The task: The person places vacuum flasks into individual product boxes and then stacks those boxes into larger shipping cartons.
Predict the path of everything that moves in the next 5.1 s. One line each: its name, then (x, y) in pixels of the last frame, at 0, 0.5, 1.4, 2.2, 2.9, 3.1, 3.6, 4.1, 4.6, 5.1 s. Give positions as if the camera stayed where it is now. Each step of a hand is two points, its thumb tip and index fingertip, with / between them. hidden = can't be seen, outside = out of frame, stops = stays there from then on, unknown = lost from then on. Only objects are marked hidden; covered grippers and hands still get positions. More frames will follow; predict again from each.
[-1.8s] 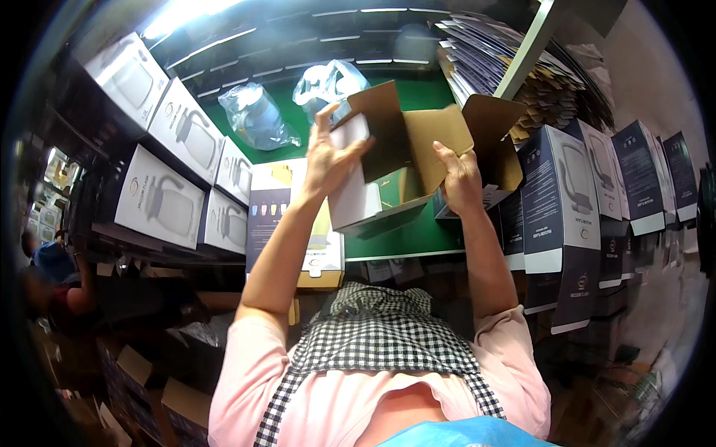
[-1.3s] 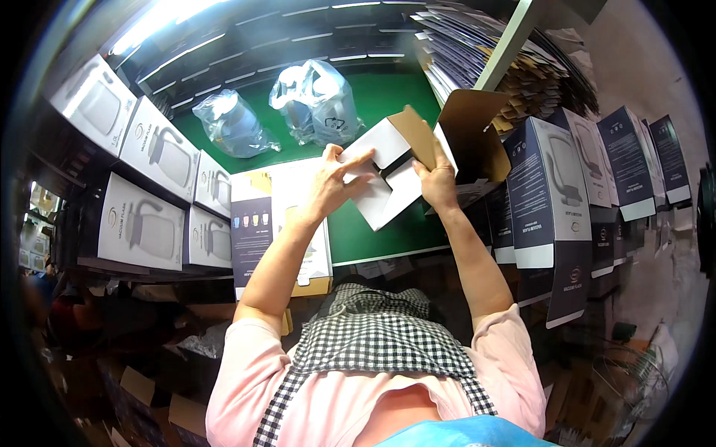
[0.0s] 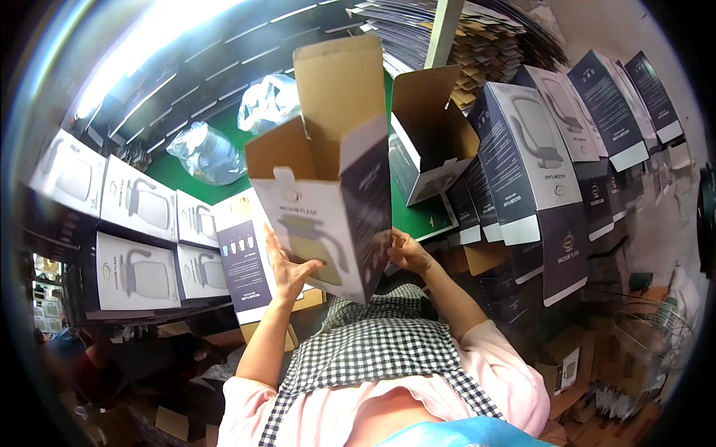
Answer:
navy and white vacuum flask box: (327, 196) (349, 163) (358, 142) stops
navy and white vacuum flask box: (248, 255) (248, 255) (240, 243) (155, 354) (191, 352) (167, 371) (204, 340) (218, 361) (289, 336) (348, 200)
left hand: (328, 262)/(286, 222) (343, 215)/(338, 204) (241, 235)/(222, 243) (271, 324)/(245, 263) (173, 298)/(184, 291) (180, 290)/(198, 292) (229, 270)/(205, 249) (225, 302)/(184, 263) (230, 350)/(226, 333) (268, 178)/(245, 178)
right hand: (387, 248)/(377, 221) (397, 202)/(396, 191) (306, 241)/(321, 232) (264, 133)/(253, 142) (225, 291)/(192, 235) (233, 286)/(219, 260) (278, 227)/(280, 224) (308, 256)/(305, 276) (352, 348)/(345, 345) (388, 252)/(387, 246)

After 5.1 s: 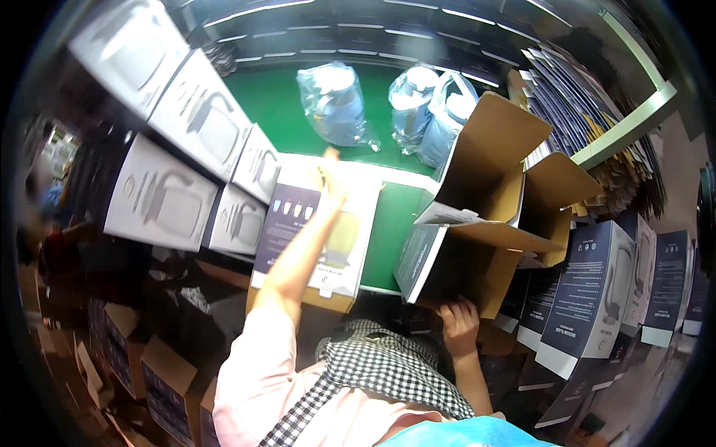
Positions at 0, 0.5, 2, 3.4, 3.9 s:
navy and white vacuum flask box: (453, 266) (457, 248) (468, 231) (460, 247) (459, 246)
blue flask in plastic bag: (335, 106) (319, 90) hidden hidden hidden
blue flask in plastic bag: (412, 108) (412, 108) (422, 108) (484, 170) (484, 170)
blue flask in plastic bag: (447, 123) (447, 123) (447, 123) (447, 123) (482, 104)
left hand: (355, 164)/(330, 150) (279, 106)/(276, 76) (416, 93)/(412, 86) (466, 144)/(443, 124) (483, 145)/(508, 139)
right hand: (440, 311)/(443, 306) (437, 301)/(433, 288) (490, 229)/(490, 224) (466, 234)/(473, 207) (465, 234)/(474, 207)

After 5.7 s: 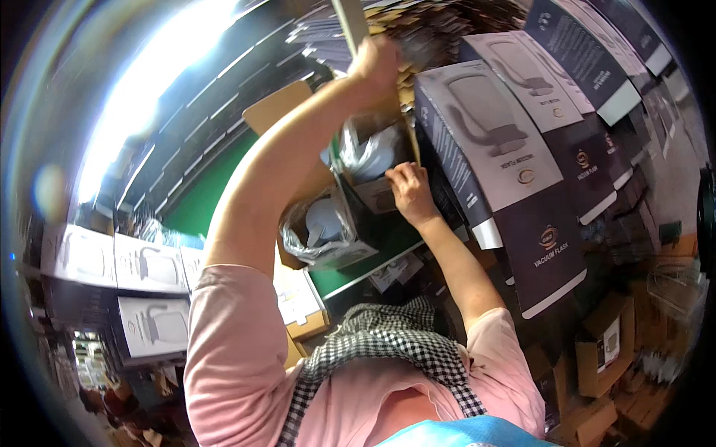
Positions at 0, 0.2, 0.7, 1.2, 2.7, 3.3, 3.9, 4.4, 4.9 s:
left hand: (399, 64)/(396, 58) (226, 160)/(222, 141) (319, 234)/(294, 224) (343, 239)/(325, 235) (319, 271)/(307, 250) (319, 263)/(314, 249) (309, 239)/(282, 220) stops
right hand: (394, 181)/(391, 175) (365, 251)/(369, 206) (328, 214)/(321, 184) (322, 205)/(325, 183) (351, 270)/(331, 239) (337, 274)/(327, 267) (336, 271)/(327, 259) (336, 274)/(328, 267) (340, 277)/(332, 271)

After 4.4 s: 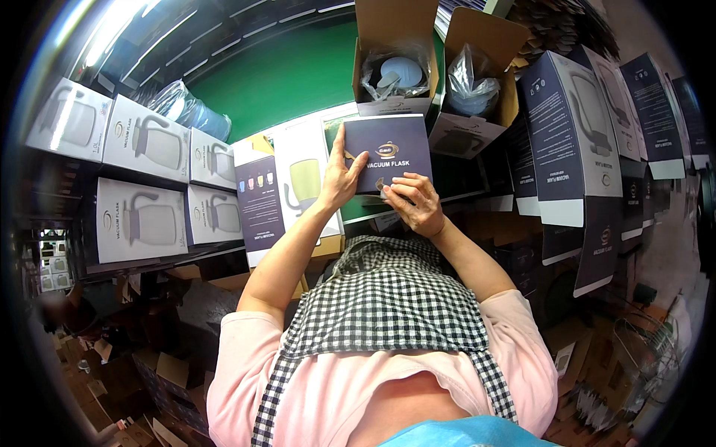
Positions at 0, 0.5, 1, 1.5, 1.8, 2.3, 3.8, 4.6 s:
left hand: (367, 154)/(341, 125) (365, 154)/(340, 126) (365, 154)/(341, 126) (366, 154)/(341, 126) (367, 155)/(341, 127) (365, 155)/(341, 127) (383, 174)/(344, 127) (381, 171)/(343, 128)
right hand: (390, 201)/(387, 190) (394, 206)/(389, 197) (396, 206)/(393, 199) (396, 206)/(393, 200) (393, 207)/(392, 202) (392, 207)/(390, 200) (386, 201)/(394, 192) (387, 202)/(401, 197)

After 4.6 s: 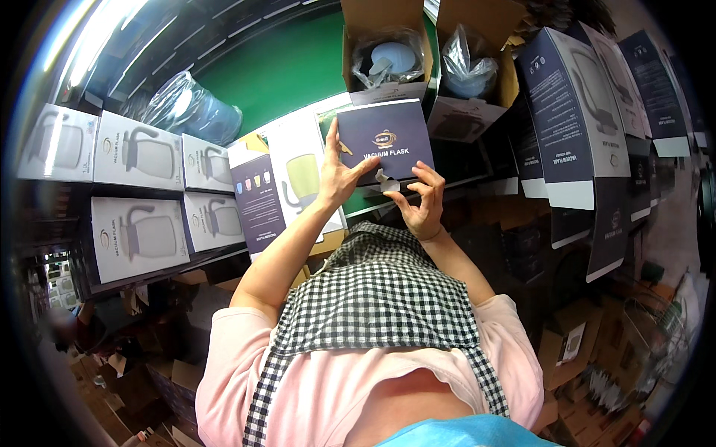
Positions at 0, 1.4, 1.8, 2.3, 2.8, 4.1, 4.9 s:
navy and white vacuum flask box: (387, 61) (387, 61) (387, 61) (387, 61) (348, 75) (338, 80) (345, 80)
left hand: (380, 161)/(336, 120) (379, 152)/(334, 117) (379, 152)/(333, 116) (370, 145)/(343, 122) (320, 82)/(310, 72) (316, 95)/(311, 78) (333, 113)/(321, 91)
right hand: (388, 193)/(402, 187) (392, 183)/(398, 171) (393, 175)/(402, 157) (402, 183)/(425, 152) (355, 59)/(364, 50) (352, 93)/(359, 67) (371, 103)/(357, 72)

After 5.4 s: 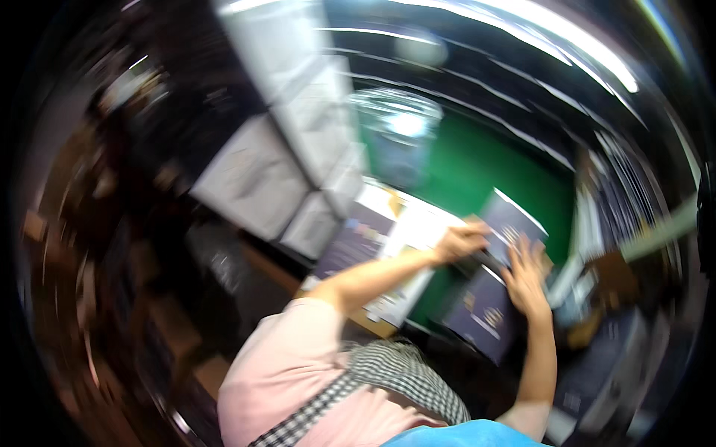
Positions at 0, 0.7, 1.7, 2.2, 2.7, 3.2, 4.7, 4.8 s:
navy and white vacuum flask box: (582, 296) (582, 296) (582, 296) (582, 296) (582, 296) (568, 309) (555, 305) (556, 306)
left hand: (473, 242)/(478, 225) (498, 225)/(491, 202) (484, 243)/(478, 248) (481, 240)/(480, 250) (485, 251)/(480, 254) (556, 294)/(555, 278) (534, 305)/(551, 287) (536, 307)/(552, 291)
right hand: (498, 267)/(505, 238) (486, 258)/(503, 216) (480, 255)/(491, 221) (479, 250)/(489, 222) (484, 246)/(488, 224) (572, 329)/(601, 338) (555, 329)/(574, 315) (556, 329)/(574, 316)

